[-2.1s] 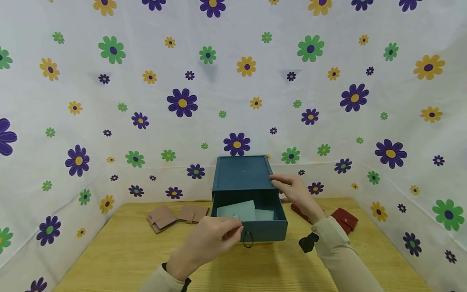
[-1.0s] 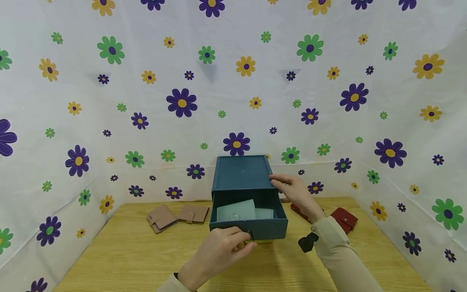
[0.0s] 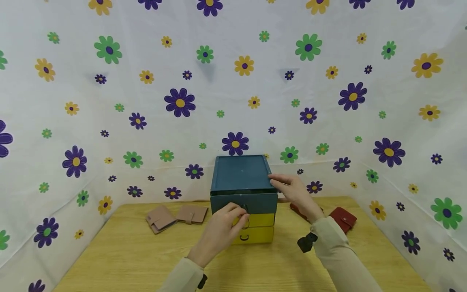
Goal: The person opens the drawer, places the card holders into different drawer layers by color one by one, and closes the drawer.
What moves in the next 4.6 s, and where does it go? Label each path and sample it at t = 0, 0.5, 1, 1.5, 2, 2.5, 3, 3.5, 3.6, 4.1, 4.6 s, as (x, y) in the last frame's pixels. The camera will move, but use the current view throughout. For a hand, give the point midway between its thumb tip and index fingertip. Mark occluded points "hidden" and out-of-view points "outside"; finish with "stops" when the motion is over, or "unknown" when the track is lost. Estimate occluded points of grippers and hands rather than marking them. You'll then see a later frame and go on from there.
yellow drawer: (250, 220) (250, 220) (250, 220) (250, 220) (250, 220) (245, 217) (244, 219) (245, 221) (245, 222) (245, 225) (245, 229)
left hand: (240, 212) (239, 206) (239, 206) (232, 207) (235, 220) (239, 223) (238, 225) (239, 228) (239, 229) (239, 234) (240, 244)

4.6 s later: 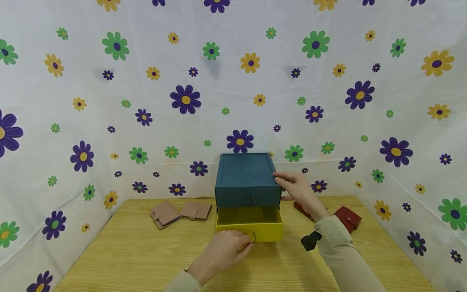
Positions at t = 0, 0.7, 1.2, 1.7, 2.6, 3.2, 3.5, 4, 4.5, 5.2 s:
yellow drawer: (250, 226) (250, 231) (251, 234) stops
left hand: (244, 241) (244, 251) (242, 260) (242, 262) (243, 263) (236, 247) (227, 237) (210, 219) (196, 216) (182, 214)

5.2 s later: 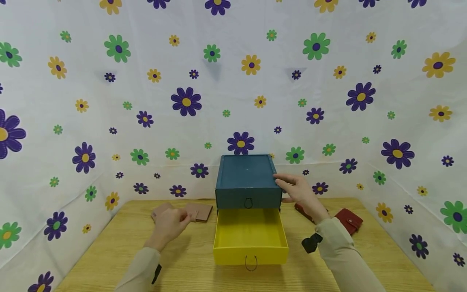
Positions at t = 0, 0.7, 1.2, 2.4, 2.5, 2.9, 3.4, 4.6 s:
pink card holder: (162, 210) (162, 210) (167, 211) (164, 221) (164, 223) (164, 226) (165, 227) (175, 218)
left hand: (183, 215) (171, 214) (173, 213) (162, 219) (162, 220) (163, 224) (163, 223) (171, 213)

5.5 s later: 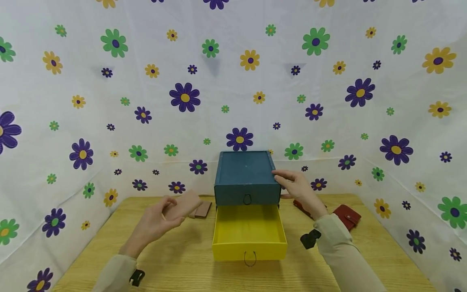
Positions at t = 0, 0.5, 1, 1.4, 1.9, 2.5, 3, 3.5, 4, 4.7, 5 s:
pink card holder: (183, 207) (189, 205) (198, 204) (206, 208) (221, 214) (231, 220) (242, 222) (251, 227) (254, 228) (248, 233) (248, 233)
left hand: (178, 207) (182, 205) (188, 207) (197, 210) (211, 216) (220, 220) (231, 222) (239, 222) (244, 220) (231, 210) (226, 207)

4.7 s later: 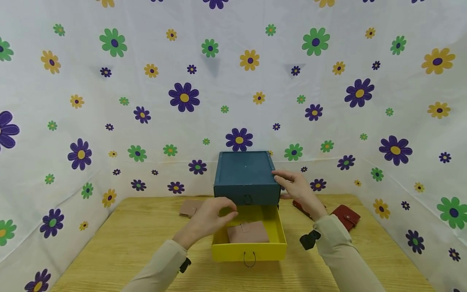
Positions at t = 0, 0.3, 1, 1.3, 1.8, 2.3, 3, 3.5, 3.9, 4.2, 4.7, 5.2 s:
left hand: (230, 210) (225, 208) (211, 199) (203, 198) (195, 207) (196, 208) (196, 209) (186, 214) (194, 211) (193, 216) (189, 214) (187, 211)

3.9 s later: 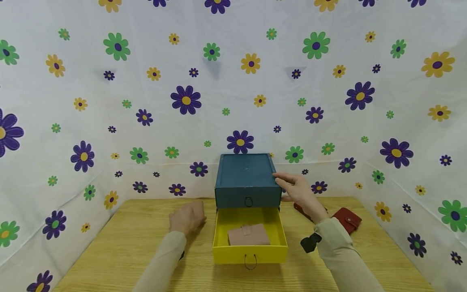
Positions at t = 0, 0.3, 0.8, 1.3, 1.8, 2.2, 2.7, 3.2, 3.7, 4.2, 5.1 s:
pink card holder: (194, 212) (198, 212) (198, 214) (197, 215) (194, 212) (196, 205) (193, 205) (192, 205) (191, 202) (189, 201) (197, 206)
left hand: (195, 212) (194, 217) (191, 215) (189, 213) (187, 209) (187, 203) (184, 201) (181, 201) (178, 200) (175, 200) (181, 201)

